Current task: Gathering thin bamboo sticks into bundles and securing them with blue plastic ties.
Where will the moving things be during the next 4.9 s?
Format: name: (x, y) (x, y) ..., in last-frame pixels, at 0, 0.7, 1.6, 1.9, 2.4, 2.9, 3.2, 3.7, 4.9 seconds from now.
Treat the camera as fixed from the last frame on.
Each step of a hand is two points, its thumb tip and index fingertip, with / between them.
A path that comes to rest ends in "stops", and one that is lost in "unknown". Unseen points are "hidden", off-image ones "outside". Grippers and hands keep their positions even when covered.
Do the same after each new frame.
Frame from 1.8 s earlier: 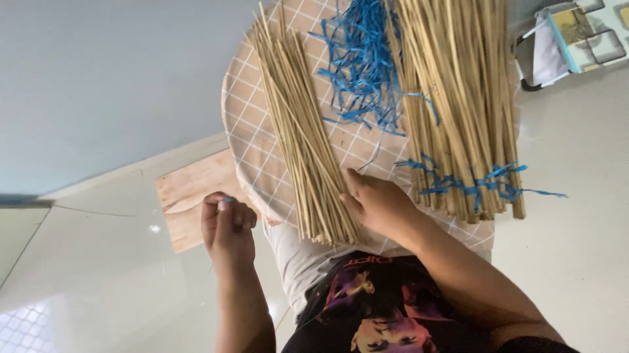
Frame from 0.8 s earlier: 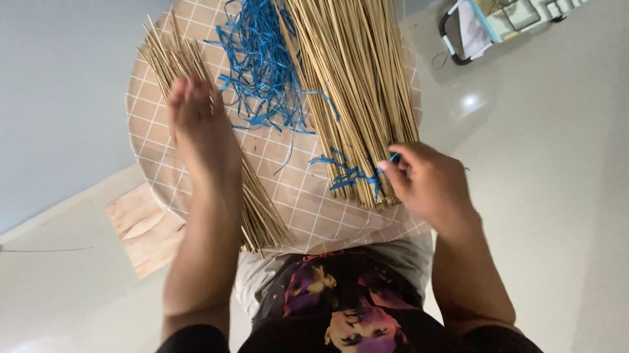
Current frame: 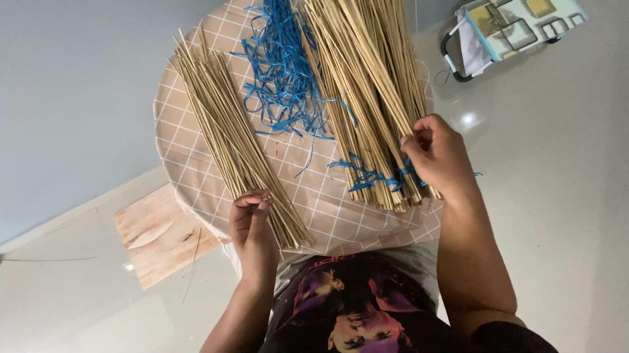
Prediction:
bamboo stick bundle: (383, 86) (356, 85) (336, 114) (385, 128) (366, 110) (257, 142) hidden hidden hidden
blue plastic tie: (417, 176) (342, 193) (339, 217) (317, 215) (193, 235) (192, 244) (189, 239) (199, 229) hidden
left hand: (266, 203)/(260, 203) (343, 207)/(330, 189) (321, 215)/(321, 214) (302, 209)/(309, 210) (183, 238)/(168, 234) (182, 254)/(175, 248) (175, 251)/(172, 242) (183, 238)/(185, 233) (332, 192)/(335, 178)
right hand: (402, 143)/(411, 132) (332, 169)/(340, 131) (320, 176)/(321, 169) (344, 180)/(339, 169) (326, 182)/(325, 175) (282, 192)/(301, 193) (280, 178)/(292, 158) (276, 188)/(286, 158) (402, 130)/(381, 116)

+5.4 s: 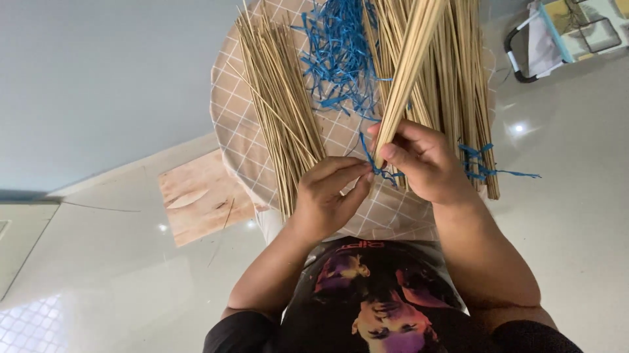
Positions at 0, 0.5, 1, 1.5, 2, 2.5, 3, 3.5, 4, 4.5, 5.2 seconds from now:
bamboo stick bundle: (408, 69) (391, 73) (489, 158) (334, 97) (312, 128) hidden hidden hidden hidden hidden hidden
bamboo stick bundle: hidden hidden hidden hidden hidden (406, 85) (406, 85) (409, 86) (406, 71) (445, 63) (463, 62)
blue plastic tie: (377, 171) (371, 179) (315, 164) (191, 193) (227, 201) (229, 186) (307, 70) hidden hidden hidden hidden
blue plastic tie: hidden hidden hidden hidden hidden hidden hidden hidden (438, 177) (451, 184) (413, 165)
left hand: (371, 174)/(371, 169) (367, 175)/(361, 170) (303, 156)/(307, 156) (199, 194)/(196, 189) (220, 202)/(216, 195) (227, 192)/(220, 185) (320, 77)/(315, 60) (333, 90)/(338, 74) (369, 143)/(367, 130) (337, 65)/(339, 66) (402, 176)/(399, 147)
right hand: (379, 150)/(368, 134) (373, 159)/(360, 153) (419, 167)/(415, 182) (341, 148)/(339, 143) (325, 171)/(331, 136) (321, 183)/(324, 158) (378, 180)/(372, 159) (415, 155)/(428, 140) (417, 148)/(415, 127) (441, 155)/(450, 132) (423, 133)/(432, 111)

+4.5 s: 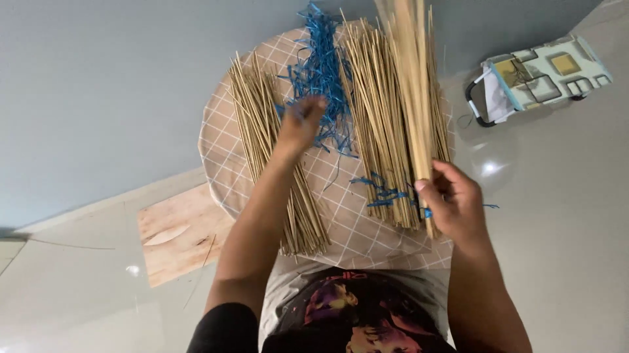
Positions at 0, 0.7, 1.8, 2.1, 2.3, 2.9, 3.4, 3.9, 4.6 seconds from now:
bamboo stick bundle: (417, 108) (430, 108) (440, 144) (431, 143) (431, 143) (422, 140) (418, 131) (437, 141) (404, 124)
blue plastic tie: (428, 213) (392, 194) (349, 204) (353, 214) (358, 212) (351, 225) (350, 235) (350, 233) (226, 242)
left hand: (325, 103)/(327, 104) (382, 205)/(380, 178) (341, 204)/(340, 204) (340, 208)/(346, 208) (351, 214)/(356, 204) (340, 223)/(342, 220) (335, 231)/(328, 224) (320, 226)/(319, 238) (183, 260)/(193, 273)
right hand: (417, 186)/(425, 166) (401, 166)/(409, 147) (365, 187)/(377, 167) (369, 191)/(383, 173) (369, 188)/(384, 171) (360, 208)/(370, 189) (359, 214)/(366, 194) (370, 215)/(381, 193) (360, 170)/(364, 156)

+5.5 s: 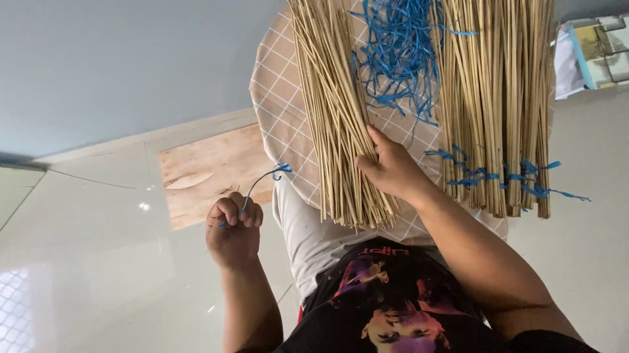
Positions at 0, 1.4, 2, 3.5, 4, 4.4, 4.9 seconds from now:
blue plastic tie: (255, 183) (373, 29) hidden hidden hidden hidden hidden
left hand: (221, 212)/(231, 225) (382, 57)/(382, 53) (395, 76)/(399, 52) (315, 136)/(309, 135) (313, 140)/(309, 133) stops
right hand: (355, 164)/(366, 131) (442, 203)/(432, 174) (497, 145)/(509, 132) (512, 138)/(504, 139) (507, 137)/(505, 136) (455, 164)/(471, 151) (453, 165)/(459, 140)

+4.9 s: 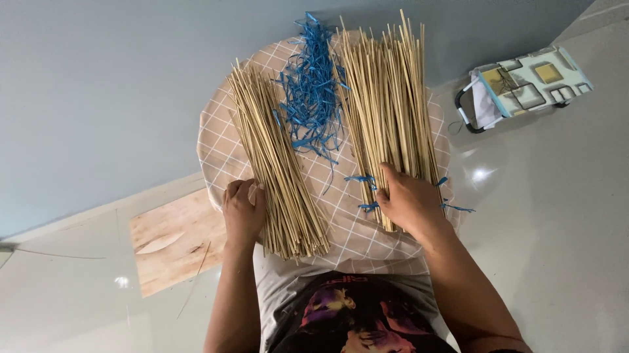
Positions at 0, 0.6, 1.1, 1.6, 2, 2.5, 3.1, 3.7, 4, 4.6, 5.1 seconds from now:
bamboo stick bundle: hidden (379, 116) (363, 104) (397, 112) (384, 112) (376, 118) (394, 112) (285, 161) (287, 163) hidden hidden
blue plastic tie: hidden (390, 186) (356, 185) (356, 199) (355, 206) (356, 214) (235, 206) (230, 229) (220, 219) (227, 223) (225, 207)
left hand: (262, 186)/(255, 182) (265, 183)/(263, 177) (356, 191)/(352, 180) (349, 199)/(351, 195) (345, 206)/(347, 205) (346, 211)/(347, 210) (251, 211)/(246, 208) (252, 192)/(254, 193) (274, 182)/(265, 187) (281, 190)/(275, 186) (278, 178)/(266, 164)
right hand: (384, 191)/(387, 167) (389, 185)/(393, 152) (364, 173)/(351, 156) (361, 171)/(359, 158) (359, 178)/(355, 163) (357, 184)/(350, 171) (381, 174)/(373, 161) (294, 194)/(290, 183) (293, 197)/(295, 176) (282, 197)/(291, 159) (296, 196)/(305, 166)

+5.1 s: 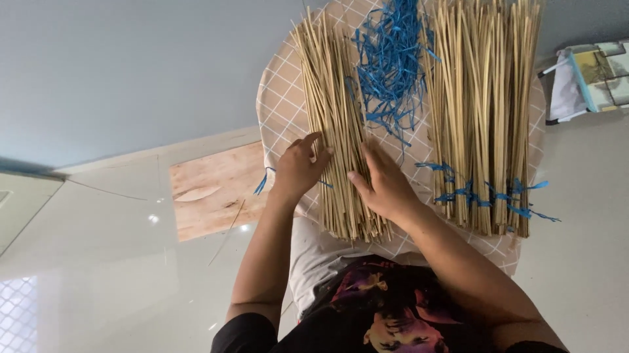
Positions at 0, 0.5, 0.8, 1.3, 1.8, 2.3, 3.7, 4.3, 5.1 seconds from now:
bamboo stick bundle with blue tie: hidden hidden hidden hidden (431, 107) (431, 107) (402, 84) (398, 100) (388, 90)
blue plastic tie: (272, 174) (255, 180) (320, 178) hidden hidden hidden hidden hidden hidden
left hand: (330, 152)/(318, 135) (311, 152)/(297, 143) (340, 144)/(327, 130) (362, 10)/(367, 8) (398, 89)/(396, 87) (428, 150)/(418, 152) (413, 132)/(410, 137) (406, 125)/(419, 121) (397, 134)/(409, 130)
right hand: (348, 174)/(361, 143) (362, 184)/(372, 152) (400, 213)/(401, 177) (433, 233)/(434, 202) (493, 160)/(494, 155) (499, 150)/(508, 150) (488, 150)/(498, 139) (525, 136)/(541, 127) (500, 120)/(507, 116)

